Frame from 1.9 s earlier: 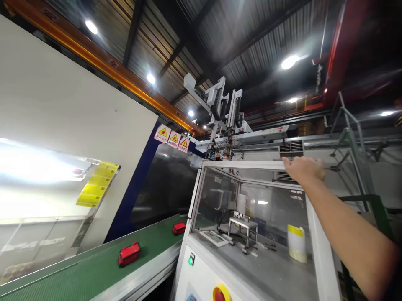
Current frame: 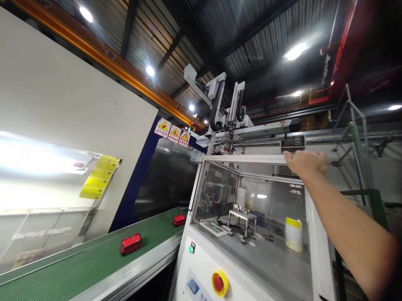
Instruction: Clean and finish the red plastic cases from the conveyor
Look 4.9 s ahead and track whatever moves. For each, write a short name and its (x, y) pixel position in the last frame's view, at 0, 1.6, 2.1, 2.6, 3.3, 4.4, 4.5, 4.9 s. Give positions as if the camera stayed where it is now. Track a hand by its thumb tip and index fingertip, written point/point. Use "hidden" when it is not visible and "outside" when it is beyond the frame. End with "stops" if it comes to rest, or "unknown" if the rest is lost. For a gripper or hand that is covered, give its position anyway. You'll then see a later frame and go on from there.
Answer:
right hand: (287, 153)/(297, 159) (120, 248)/(138, 226) unknown

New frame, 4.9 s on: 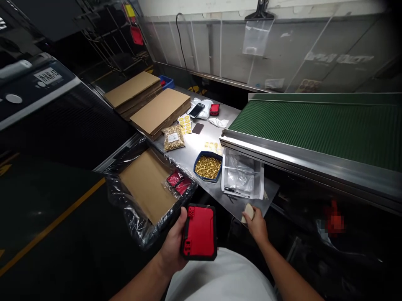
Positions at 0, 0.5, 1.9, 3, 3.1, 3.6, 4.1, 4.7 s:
red and black plastic case: (200, 232) (203, 235) (231, 237) (214, 228) (213, 227) (196, 219) (198, 229) (194, 230)
metal nail clipper: (231, 199) (231, 199) (231, 199) (232, 198) (232, 196) (228, 200) (229, 199) (215, 204)
left hand: (185, 206)/(209, 213) (188, 217)/(208, 209) (239, 284)/(234, 216) unknown
right hand: (245, 211)/(251, 206) (243, 210)/(247, 203) (251, 219)/(238, 220) (231, 200)/(231, 198) (230, 200)/(230, 197) (227, 198)/(225, 200) (236, 205)/(231, 194) (228, 213)/(224, 201)

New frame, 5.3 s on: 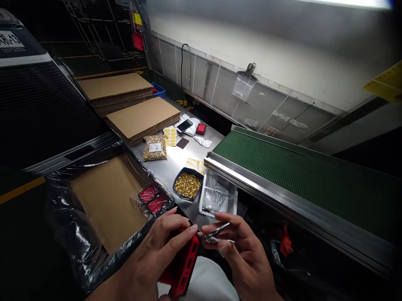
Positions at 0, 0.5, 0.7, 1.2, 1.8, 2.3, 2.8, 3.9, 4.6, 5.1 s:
red and black plastic case: (182, 266) (176, 265) (174, 266) (173, 269) (173, 271) (179, 272) (178, 270) (166, 269) (163, 266) (168, 270)
metal nail clipper: (217, 234) (204, 241) (201, 242) (204, 239) (200, 247) (210, 243) (209, 246) (210, 229) (202, 222) (201, 225)
left hand: (172, 270)/(197, 231) (157, 278)/(190, 232) (154, 280)/(188, 233) (152, 286)/(187, 232) (153, 288)/(187, 237) (160, 289)/(193, 238) (162, 287)/(192, 237) (155, 299)/(166, 230) (154, 273)/(162, 228) (173, 250)/(169, 245)
right hand: (222, 241)/(218, 221) (211, 250)/(207, 234) (207, 253)/(204, 236) (211, 245)/(207, 235) (207, 256)/(204, 239) (212, 250)/(209, 236) (210, 255)/(208, 240) (211, 226)/(209, 235) (202, 225)/(203, 222) (201, 226)/(202, 223)

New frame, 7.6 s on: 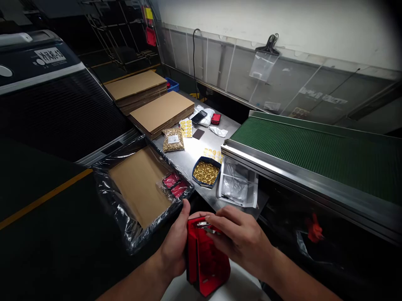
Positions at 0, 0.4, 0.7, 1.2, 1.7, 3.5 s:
red and black plastic case: (207, 258) (208, 261) (209, 256) (212, 236) (216, 233) (218, 238)
metal nail clipper: (205, 227) (204, 230) (212, 224) (226, 209) (226, 201) hidden
left hand: (189, 201)/(214, 213) (193, 203)/(214, 217) (194, 203)/(215, 218) (190, 202)/(198, 200) (220, 233)/(207, 204) (208, 213)/(205, 232)
right hand: (214, 234)/(205, 220) (211, 236)/(202, 225) (222, 230)/(212, 221) (230, 219)/(222, 217) (231, 203)/(225, 212) unknown

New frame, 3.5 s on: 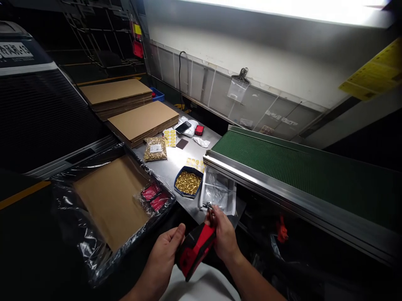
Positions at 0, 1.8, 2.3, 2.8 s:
red and black plastic case: (197, 249) hidden hidden (168, 255)
clear plastic bag: hidden (217, 191) (216, 193) (206, 238)

